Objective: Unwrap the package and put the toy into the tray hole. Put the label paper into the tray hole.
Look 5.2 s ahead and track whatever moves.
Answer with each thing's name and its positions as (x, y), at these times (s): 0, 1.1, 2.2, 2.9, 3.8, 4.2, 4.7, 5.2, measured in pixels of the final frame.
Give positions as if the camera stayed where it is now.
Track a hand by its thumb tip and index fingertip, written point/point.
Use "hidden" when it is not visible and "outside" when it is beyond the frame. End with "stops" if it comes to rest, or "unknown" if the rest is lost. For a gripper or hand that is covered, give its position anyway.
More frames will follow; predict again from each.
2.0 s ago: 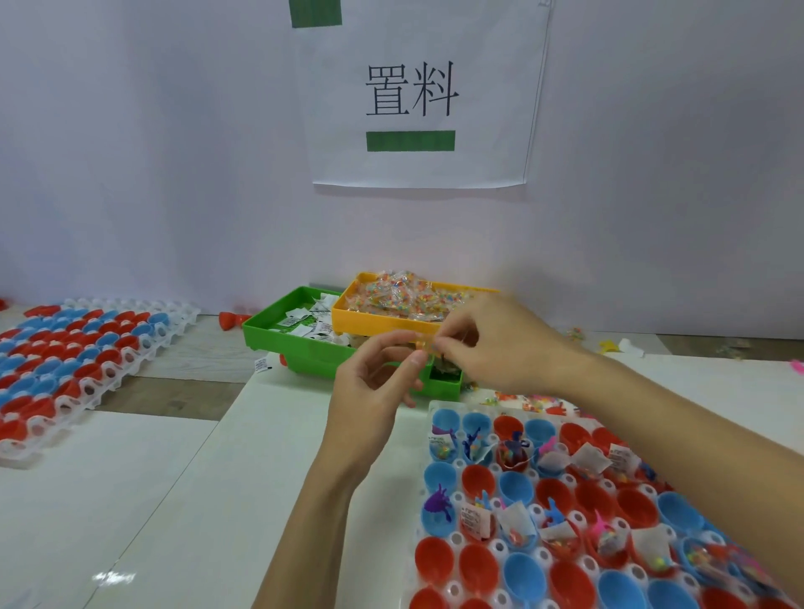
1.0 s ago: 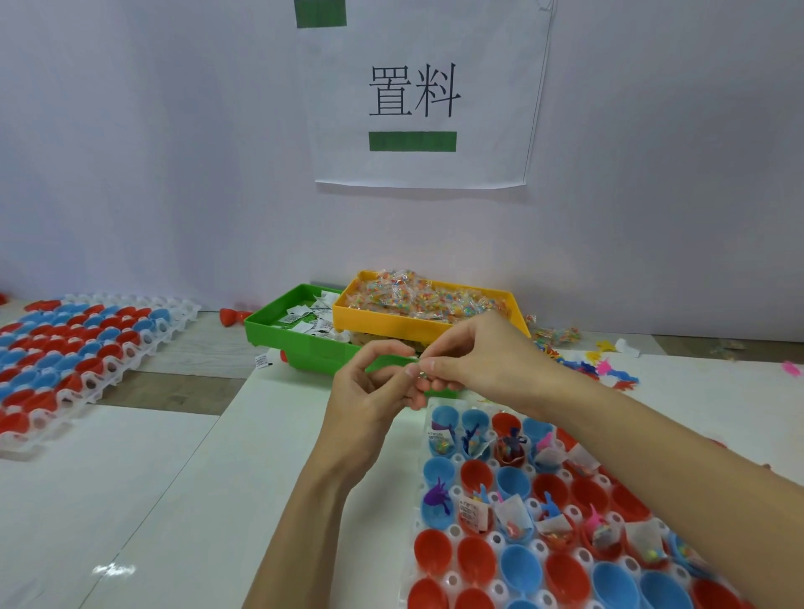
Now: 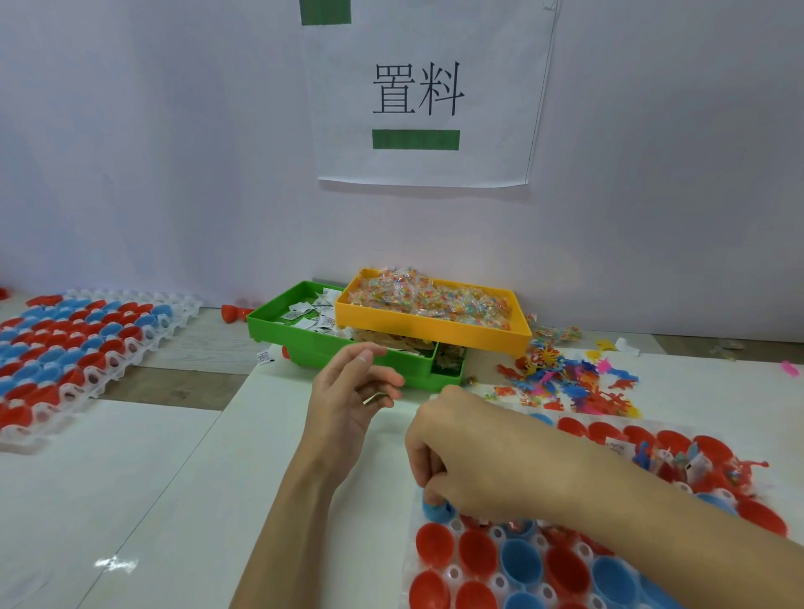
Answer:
white paper label: hidden hidden hidden (315, 258) (431, 352) (443, 468) (435, 501) (430, 505)
left hand: (371, 357)/(386, 354) (329, 303)/(341, 301) (300, 315)/(305, 314) (310, 245)/(314, 246) (441, 363)/(428, 351) (389, 338)/(393, 340) (380, 337)/(384, 340) (379, 342)/(385, 344)
right hand: (425, 482)/(425, 485) (433, 474)/(419, 482) (427, 431)/(414, 436) (437, 398)/(423, 404) (432, 356)/(429, 360) (446, 452)/(440, 455) (447, 476)/(432, 492) (450, 470)/(426, 486)

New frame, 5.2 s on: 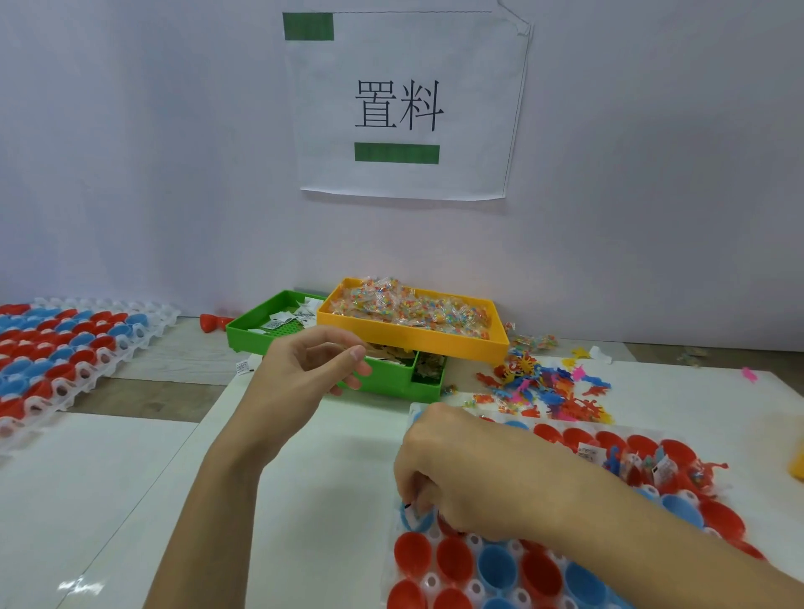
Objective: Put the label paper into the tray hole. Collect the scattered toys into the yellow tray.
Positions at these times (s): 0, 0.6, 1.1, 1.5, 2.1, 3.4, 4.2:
handful of multicolored plastic toys: (544, 382) (544, 382) (544, 382) (544, 382) (544, 382) (539, 363) outside
left hand: (359, 352)/(365, 354) (364, 355)/(367, 356) (364, 353)/(368, 355) (362, 353)/(365, 356) (360, 350)/(365, 355) (407, 364)/(421, 372) (787, 352)/outside
right hand: (429, 478)/(404, 495) (431, 477)/(398, 491) (399, 500)/(392, 494) (413, 475)/(402, 489) (384, 504)/(399, 483) (537, 372)/(541, 367) (783, 351)/(773, 360)

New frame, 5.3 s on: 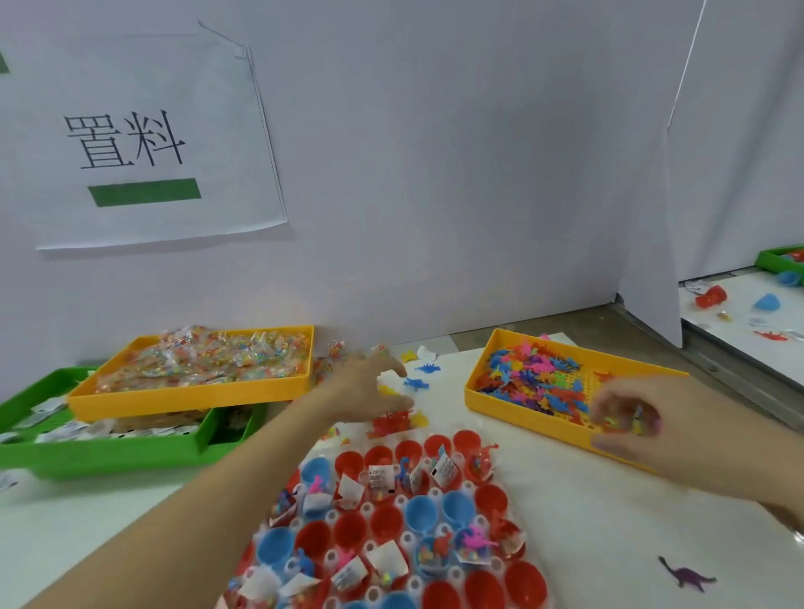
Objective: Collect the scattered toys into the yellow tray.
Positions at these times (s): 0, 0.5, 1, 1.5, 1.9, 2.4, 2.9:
purple toy dinosaur: (687, 575) (620, 442) (575, 352) hidden hidden hidden hidden
bunch of red and pink plastic toys: (391, 422) (398, 399) (439, 337) hidden hidden hidden hidden
small blue toy animal: hidden hidden (399, 395) (399, 395) (392, 392) (396, 349) hidden
left hand: (412, 400)/(406, 377) (408, 411)/(409, 397) (448, 330)/(444, 325) (390, 394)/(398, 363) (388, 393)/(397, 384) (385, 344)/(386, 347) (507, 290)/(503, 296)
right hand: (586, 452)/(577, 417) (640, 563)/(645, 555) (577, 342)/(563, 342) (471, 364)/(465, 348) (413, 399)/(411, 374) (423, 388)/(418, 372) (440, 373)/(436, 373)

